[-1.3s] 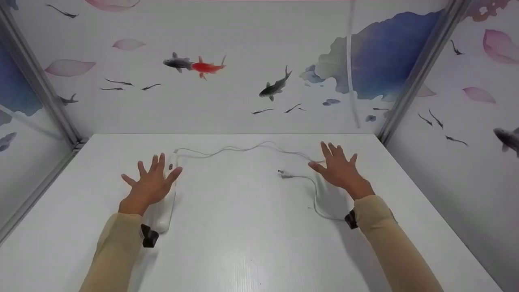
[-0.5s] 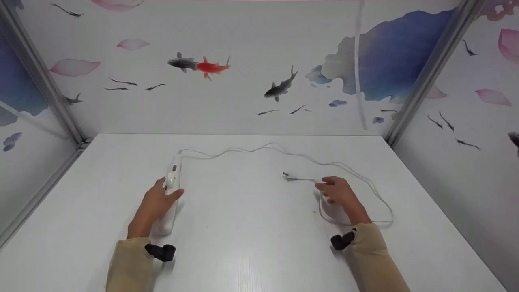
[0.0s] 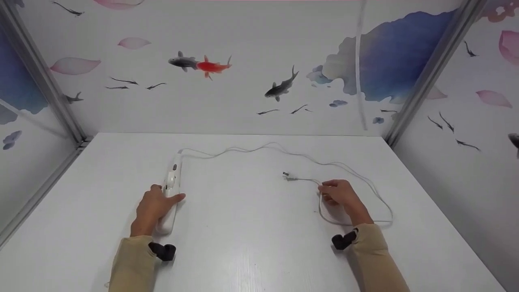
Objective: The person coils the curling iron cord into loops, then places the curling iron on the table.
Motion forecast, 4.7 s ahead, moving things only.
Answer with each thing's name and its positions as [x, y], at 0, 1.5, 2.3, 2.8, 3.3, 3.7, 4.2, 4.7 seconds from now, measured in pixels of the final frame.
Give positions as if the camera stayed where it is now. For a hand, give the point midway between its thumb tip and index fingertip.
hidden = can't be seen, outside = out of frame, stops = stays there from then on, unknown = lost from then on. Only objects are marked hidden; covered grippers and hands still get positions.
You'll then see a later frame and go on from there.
white curling iron with cord: [171, 193] [167, 179] [208, 162] [223, 161] [245, 169] [253, 175] [255, 181] [266, 205]
left hand: [177, 194] [173, 176] [217, 164] [232, 164] [252, 174] [259, 180] [263, 184] [271, 211]
right hand: [323, 187] [322, 189] [324, 196] [323, 183] [314, 168] [306, 180] [309, 195] [307, 192]

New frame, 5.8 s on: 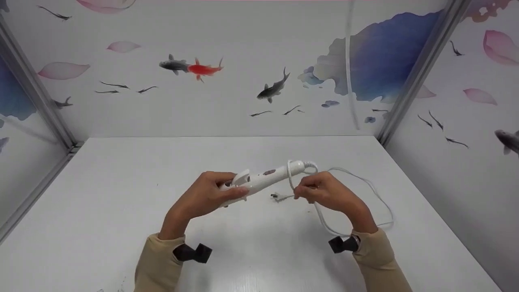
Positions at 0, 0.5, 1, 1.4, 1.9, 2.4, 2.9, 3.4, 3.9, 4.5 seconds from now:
white curling iron with cord: [242, 187] [252, 207] [239, 184] [241, 189] [248, 209] [249, 208] [244, 190] [240, 183] [248, 202] [252, 201]
left hand: [251, 191] [256, 213] [247, 190] [249, 193] [254, 216] [253, 215] [249, 193] [249, 188] [255, 208] [259, 205]

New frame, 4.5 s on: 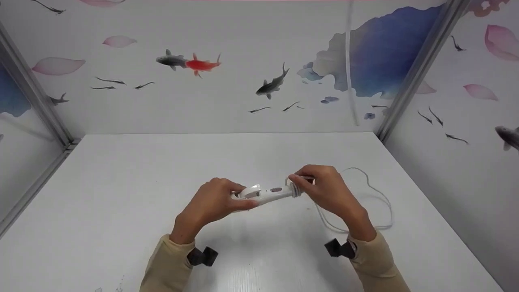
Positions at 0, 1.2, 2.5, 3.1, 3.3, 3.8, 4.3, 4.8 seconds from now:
white curling iron with cord: [251, 198] [245, 192] [242, 178] [254, 207] [256, 205] [259, 211] [246, 184] [243, 180]
left hand: [258, 202] [253, 197] [252, 181] [262, 213] [263, 211] [264, 212] [251, 187] [249, 182]
right hand: [294, 182] [297, 186] [289, 183] [298, 192] [296, 191] [300, 184] [290, 189] [283, 185]

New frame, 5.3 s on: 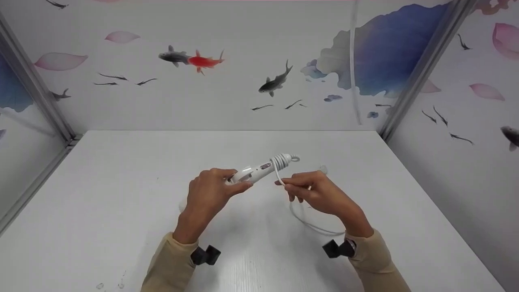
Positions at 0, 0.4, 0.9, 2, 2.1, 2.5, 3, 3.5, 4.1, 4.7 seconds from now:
white curling iron with cord: [244, 178] [244, 180] [260, 207] [251, 178] [251, 182] [258, 206] [254, 193] [243, 172] [253, 199] [256, 199]
left hand: [250, 179] [253, 183] [266, 213] [258, 183] [259, 186] [263, 211] [258, 197] [250, 174] [262, 204] [260, 205]
right hand: [285, 187] [292, 192] [299, 191] [293, 189] [295, 189] [295, 192] [288, 185] [284, 176] [298, 186] [285, 186]

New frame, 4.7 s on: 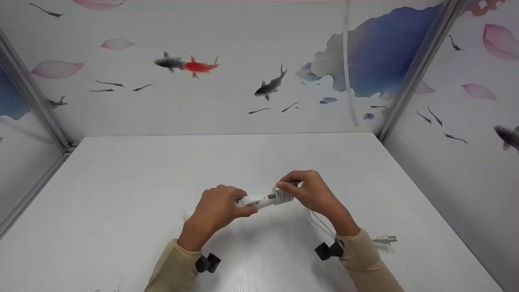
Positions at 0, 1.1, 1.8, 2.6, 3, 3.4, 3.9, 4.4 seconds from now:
white curling iron with cord: [251, 203] [233, 172] [248, 211] [243, 189] [236, 173] [231, 172] [248, 216] [245, 194]
left hand: [256, 209] [242, 176] [256, 218] [248, 194] [241, 177] [244, 175] [258, 220] [249, 200]
right hand: [281, 188] [279, 182] [287, 190] [278, 183] [271, 182] [275, 192] [285, 190] [281, 184]

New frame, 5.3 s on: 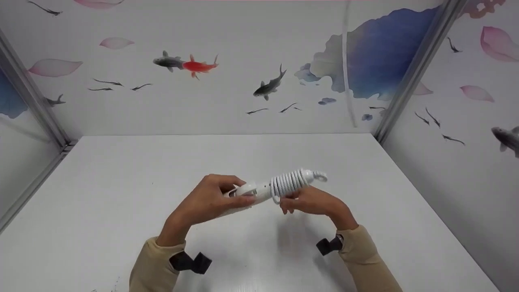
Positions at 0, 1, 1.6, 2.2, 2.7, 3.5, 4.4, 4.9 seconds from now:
white curling iron with cord: [247, 195] [242, 192] [241, 186] [248, 216] [255, 228] [247, 206] [246, 208] [244, 210]
left hand: [257, 199] [246, 195] [249, 187] [257, 219] [261, 231] [251, 206] [251, 209] [250, 212]
right hand: [284, 209] [272, 195] [271, 201] [283, 211] [277, 212] [267, 201] [265, 203] [261, 210]

